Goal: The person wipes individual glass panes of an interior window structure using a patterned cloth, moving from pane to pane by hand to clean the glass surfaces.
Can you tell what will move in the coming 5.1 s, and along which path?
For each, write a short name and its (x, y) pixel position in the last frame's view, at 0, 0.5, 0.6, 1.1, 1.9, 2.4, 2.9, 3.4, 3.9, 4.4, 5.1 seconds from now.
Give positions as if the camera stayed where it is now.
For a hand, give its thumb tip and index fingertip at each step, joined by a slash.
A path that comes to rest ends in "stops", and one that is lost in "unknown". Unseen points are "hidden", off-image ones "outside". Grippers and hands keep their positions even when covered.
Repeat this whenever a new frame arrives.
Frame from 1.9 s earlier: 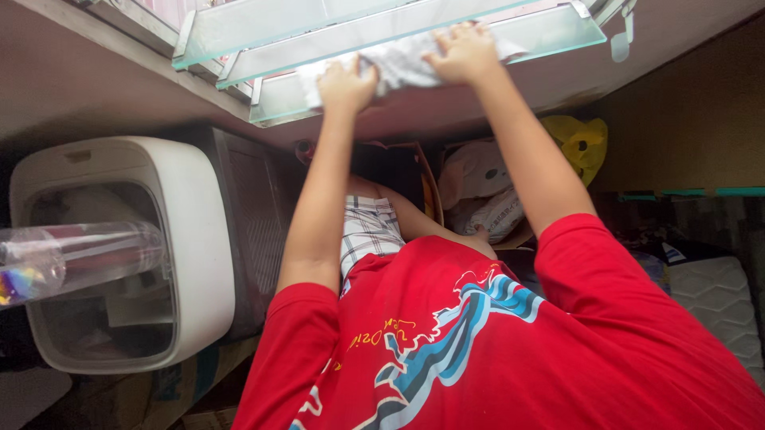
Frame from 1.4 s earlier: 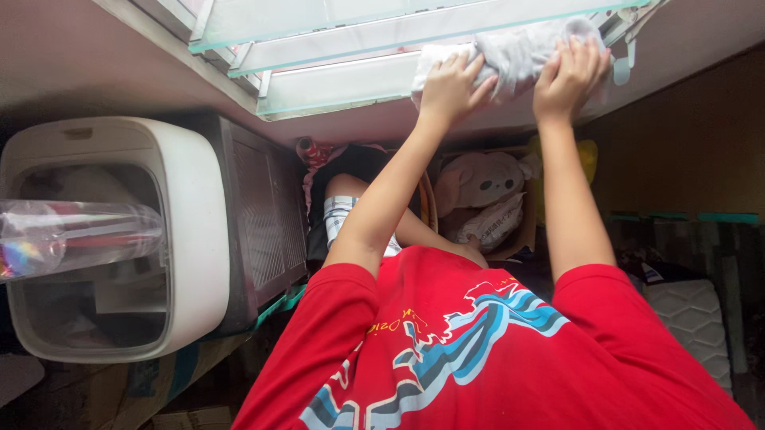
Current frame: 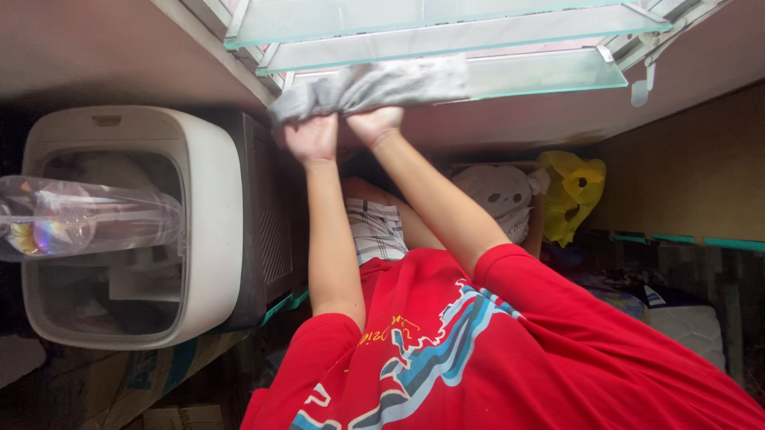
white-grey cloth with pink pattern: (365, 90) (440, 85) (483, 87) (501, 96) (460, 91) (528, 111) (455, 112) (523, 82) (469, 81) (301, 96) (452, 78)
left hand: (285, 113)/(296, 86) (383, 99)/(396, 76) (423, 91)/(442, 63) (421, 99)/(436, 75) (390, 93)/(412, 71) (453, 103)/(466, 95) (381, 136)/(384, 137) (544, 109)/(532, 99) (485, 101)/(471, 94) (321, 93)/(314, 99) (464, 97)/(455, 94)
right hand: (393, 75)/(366, 57) (500, 79)/(476, 58) (557, 80)/(533, 55) (557, 87)/(542, 64) (525, 78)/(509, 60) (607, 111)/(595, 90) (534, 89)/(562, 72) (556, 78)/(573, 60) (478, 69)/(512, 68) (313, 87)/(323, 95) (470, 86)/(484, 90)

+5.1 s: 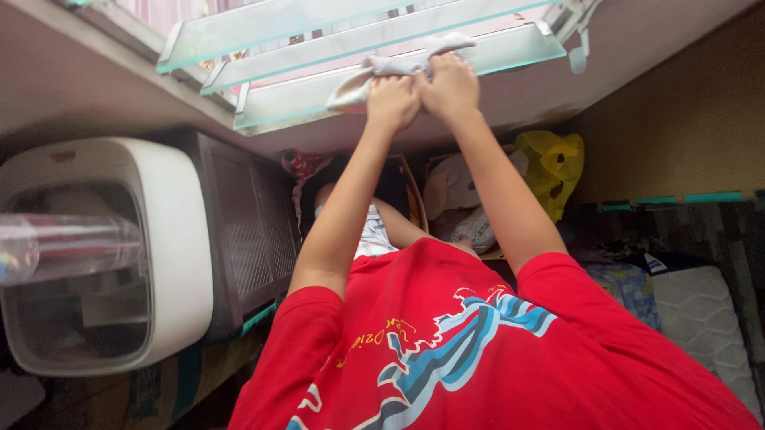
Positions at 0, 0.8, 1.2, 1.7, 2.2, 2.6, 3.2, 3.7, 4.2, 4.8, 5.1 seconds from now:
white-grey cloth with pink pattern: (400, 66) (491, 56) (457, 63) (298, 90) (360, 82) (489, 45) (288, 98) (270, 94) (299, 106) (320, 97) (372, 93)
left hand: (415, 83)/(409, 82) (493, 70)/(486, 69) (474, 60)/(467, 56) (333, 84)/(328, 81) (384, 100)/(375, 98) (493, 68)/(481, 55) (316, 104)/(309, 115) (293, 92)/(289, 103) (303, 90)/(299, 96) (329, 81)/(324, 80) (363, 72)/(363, 67)
right hand: (417, 71)/(433, 73) (503, 53)/(512, 43) (476, 48)/(491, 45) (330, 69)/(346, 78) (387, 92)/(388, 77) (500, 53)/(509, 43) (320, 102)/(319, 93) (297, 86)/(300, 79) (308, 85)/(314, 86) (334, 71)/(335, 67) (376, 61)/(377, 55)

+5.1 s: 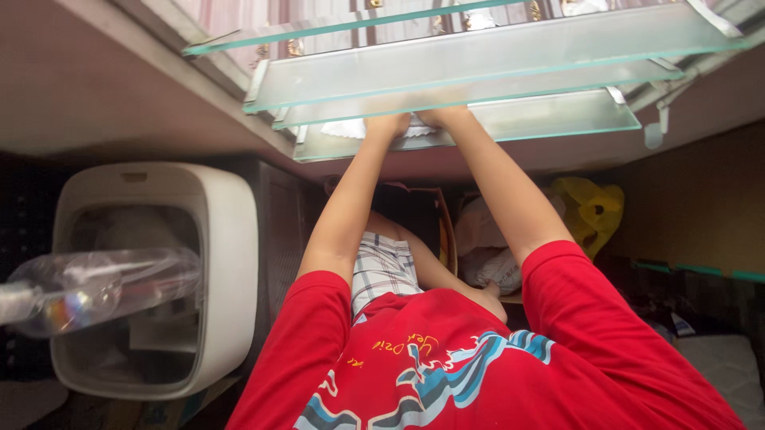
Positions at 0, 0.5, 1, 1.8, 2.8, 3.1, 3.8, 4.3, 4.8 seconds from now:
white-grey cloth with pink pattern: (409, 125) (546, 133) (412, 134) (531, 113) (346, 131) (326, 144) (328, 106) (343, 109) (430, 87)
left hand: (403, 106)/(402, 99) (540, 110)/(539, 97) (434, 121)/(422, 111) (519, 126)/(522, 121) (349, 157)/(347, 147) (334, 171)/(330, 160) (333, 107)/(319, 103) (346, 74)/(340, 62) (423, 72)/(415, 76)
right hand: (417, 95)/(417, 88) (558, 101)/(559, 87) (439, 109)/(449, 88) (546, 137)/(555, 107) (368, 141)/(371, 132) (358, 164)/(351, 147) (340, 105)/(355, 103) (349, 71)/(351, 74) (444, 68)/(457, 70)

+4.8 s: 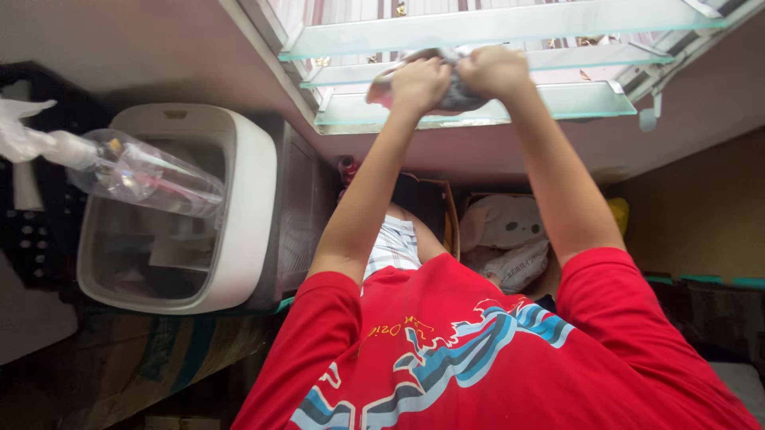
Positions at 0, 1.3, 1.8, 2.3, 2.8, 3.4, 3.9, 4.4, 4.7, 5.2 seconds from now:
white-grey cloth with pink pattern: (448, 81) (362, 93) (423, 78) (550, 83) (601, 94) (372, 100) (435, 100) (568, 103) (491, 90) (370, 100)
left hand: (443, 65)/(436, 72) (360, 68)/(360, 82) (420, 81)/(402, 76) (532, 77)/(534, 74) (577, 97)/(585, 89) (361, 114)/(361, 102) (431, 80)/(420, 89) (576, 76)/(567, 73) (487, 65)/(487, 54) (365, 85)/(357, 94)
right hand: (462, 63)/(474, 68) (362, 65)/(363, 62) (431, 96)/(451, 76) (572, 80)/(569, 70) (619, 105)/(617, 81) (395, 103)/(393, 96) (449, 79)/(465, 90) (584, 72)/(586, 57) (505, 59)/(507, 48) (379, 89)/(392, 99)

